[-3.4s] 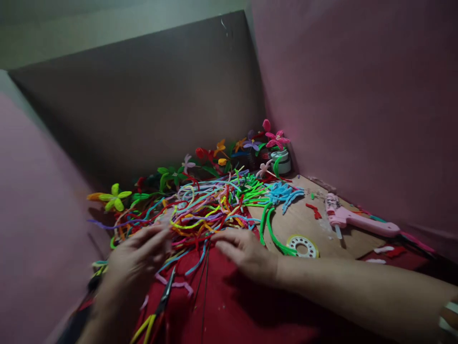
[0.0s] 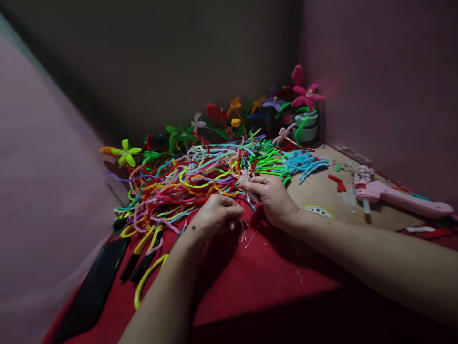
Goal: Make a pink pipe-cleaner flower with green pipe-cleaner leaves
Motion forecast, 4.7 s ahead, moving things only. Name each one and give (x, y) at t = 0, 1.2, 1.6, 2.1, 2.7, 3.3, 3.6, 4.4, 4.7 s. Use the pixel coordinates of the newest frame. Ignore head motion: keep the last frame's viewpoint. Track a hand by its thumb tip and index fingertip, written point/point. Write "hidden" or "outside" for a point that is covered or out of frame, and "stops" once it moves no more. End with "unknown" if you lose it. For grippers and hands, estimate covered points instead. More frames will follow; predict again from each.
large bundle of pale pink flower stamens: (248, 186) (232, 199) (233, 201) (229, 200) (225, 196) (246, 180) (244, 180) (232, 190) (230, 192)
left hand: (246, 209)/(240, 219) (228, 185)/(228, 190) (234, 190)/(233, 188) (227, 187)/(226, 190) (213, 180)/(208, 186) (250, 215)/(243, 223) (252, 217)/(250, 224) (226, 183)/(226, 183) (227, 185)/(225, 188)
right hand: (242, 184)/(242, 189) (231, 207)/(235, 214) (232, 209)/(236, 214) (229, 207)/(236, 216) (228, 203)/(234, 215) (245, 180)/(244, 186) (244, 183)/(241, 189) (235, 197)/(238, 207) (234, 199)/(238, 210)

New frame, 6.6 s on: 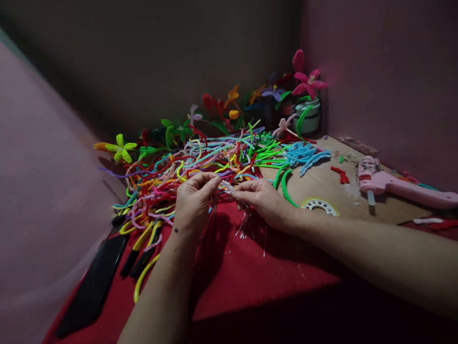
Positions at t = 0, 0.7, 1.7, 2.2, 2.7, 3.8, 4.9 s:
large bundle of pale pink flower stamens: (227, 188) (239, 178) (206, 191) hidden hidden hidden hidden
left hand: (224, 179)/(221, 181) (249, 204)/(242, 214) (203, 179)/(204, 185) unknown
right hand: (233, 194)/(238, 206) (240, 184)/(238, 188) (231, 194)/(224, 199) (228, 200)/(223, 204) (230, 187)/(224, 191) (245, 185)/(243, 186) (242, 179)/(242, 182)

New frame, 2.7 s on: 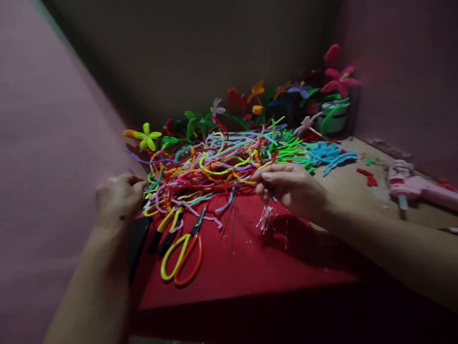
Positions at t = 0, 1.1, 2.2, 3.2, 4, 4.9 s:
left hand: (148, 180)/(147, 182) (265, 187)/(259, 195) (262, 211)/(260, 221) (263, 192)/(261, 196) (265, 190)/(264, 185) (270, 205)/(262, 213)
right hand: (264, 177)/(257, 181) (277, 176)/(275, 178) (270, 172)/(270, 175) (265, 183)/(263, 184) (262, 197)/(263, 201) (271, 179)/(269, 183)

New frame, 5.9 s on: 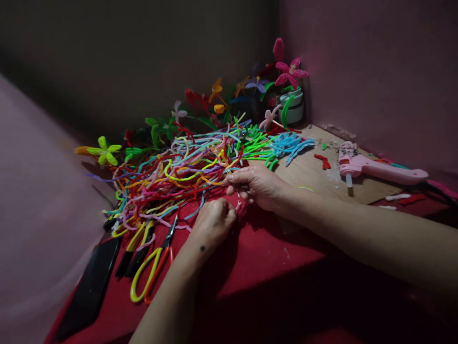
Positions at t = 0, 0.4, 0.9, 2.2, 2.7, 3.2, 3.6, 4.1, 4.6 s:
small bunch of pale pink flower stamens: (238, 207) (220, 191) (226, 183) (229, 175) (226, 182) (226, 180) (223, 184) stops
left hand: (232, 211)/(231, 222) (219, 196)/(219, 205) (226, 188)/(226, 196) (227, 199)/(224, 206) (230, 191)/(231, 202) (233, 190)/(234, 196) (231, 190)/(230, 200) stops
right hand: (228, 178)/(227, 184) (230, 177)/(229, 180) (223, 188)/(223, 191) (232, 169)/(230, 169) (227, 180)/(224, 183) (225, 182)/(221, 184) stops

